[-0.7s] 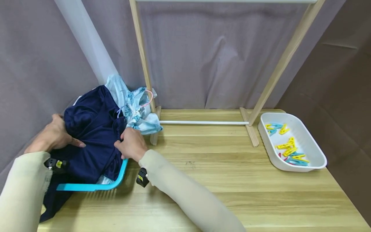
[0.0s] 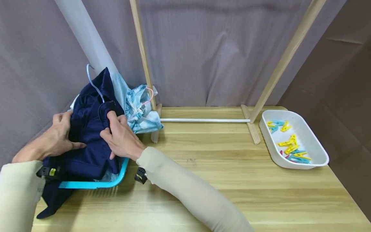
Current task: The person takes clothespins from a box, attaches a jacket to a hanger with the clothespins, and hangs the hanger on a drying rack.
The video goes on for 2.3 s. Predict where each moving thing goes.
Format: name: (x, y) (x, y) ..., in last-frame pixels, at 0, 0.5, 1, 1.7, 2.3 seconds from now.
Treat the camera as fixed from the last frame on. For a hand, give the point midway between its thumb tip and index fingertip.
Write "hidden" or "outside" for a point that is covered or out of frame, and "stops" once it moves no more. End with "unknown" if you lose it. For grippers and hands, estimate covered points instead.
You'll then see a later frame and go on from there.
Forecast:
navy blue jacket: (90, 132) (101, 134) (102, 129) (108, 120) (102, 103)
light blue hanger: (103, 101) (115, 94) (113, 95) (117, 87) (115, 63)
left hand: (89, 128) (107, 136) (105, 135) (99, 132) (87, 114)
right hand: (113, 129) (128, 115) (133, 119) (140, 110) (143, 96)

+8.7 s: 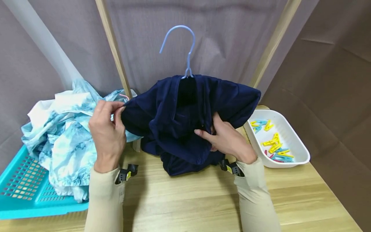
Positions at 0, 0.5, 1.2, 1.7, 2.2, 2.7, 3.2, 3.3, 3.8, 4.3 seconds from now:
navy blue jacket: (185, 121) (186, 121) (188, 123) (187, 125) (187, 125) (187, 125) (188, 125) (188, 125) (188, 126) (189, 128)
light blue hanger: (188, 72) (187, 75) (189, 78) (189, 78) (190, 79) (191, 81) (192, 81) (192, 81) (193, 84) (196, 89)
yellow clothespin: (275, 147) hidden hidden hidden (275, 135) (271, 128) (276, 116) (277, 115) (266, 106) (249, 103)
left hand: (129, 104) (134, 106) (135, 107) stops
right hand: (209, 125) (259, 128) (269, 147) (270, 145) (274, 133) (273, 124) (287, 108) (286, 107) (275, 102) (259, 103)

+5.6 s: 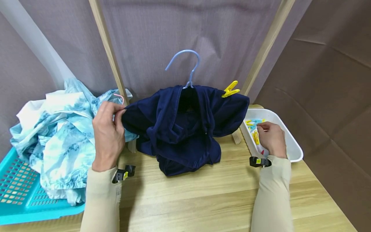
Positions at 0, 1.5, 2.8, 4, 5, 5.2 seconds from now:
light blue hanger: (189, 84) (190, 83) (195, 82) (192, 86) (198, 90) (209, 77)
yellow clothespin: (231, 90) (230, 90) (231, 91) (228, 93) (236, 110) (243, 108)
yellow clothespin: (256, 137) (253, 123) (152, 100) (140, 99) (146, 95) (160, 72)
left hand: (131, 107) (131, 108) (134, 109) (133, 108) (136, 105) (137, 103)
right hand: (263, 125) (256, 122) (155, 105) (244, 93) (243, 119) (246, 117)

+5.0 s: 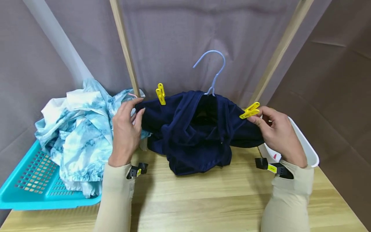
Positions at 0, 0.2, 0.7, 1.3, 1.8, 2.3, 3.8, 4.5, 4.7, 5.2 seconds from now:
navy blue jacket: (198, 129) (199, 121) (194, 120) (186, 117) (189, 120) (177, 123) (164, 103) (167, 99) (167, 99) (172, 88)
light blue hanger: (211, 91) (222, 78) (199, 72) (188, 79) (191, 76) (170, 61) (158, 41) (164, 37) stops
yellow clothespin: (250, 111) (257, 109) (221, 113) (193, 122) (186, 115) (149, 100) (130, 83) (132, 69) (131, 70) (134, 71)
yellow clothespin: (161, 94) (174, 72) (180, 61) (185, 63) (196, 61) (189, 54) (186, 35) (194, 40) (195, 39) (196, 35)
left hand: (150, 104) (151, 102) (195, 127) (194, 148) (182, 138) (151, 124) (131, 107) (131, 90) (128, 94) (128, 97)
right hand: (256, 121) (259, 119) (222, 126) (191, 136) (186, 132) (211, 138) (196, 135) (197, 132) (197, 132) (201, 99)

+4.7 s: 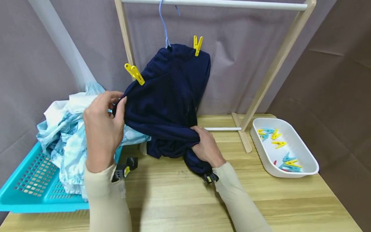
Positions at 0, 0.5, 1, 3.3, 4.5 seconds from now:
navy blue jacket: (169, 103) (173, 92) (170, 92) (168, 85) (169, 85)
left hand: (131, 97) (131, 101) (124, 102) (124, 102) (127, 103)
right hand: (197, 136) (202, 104) unknown

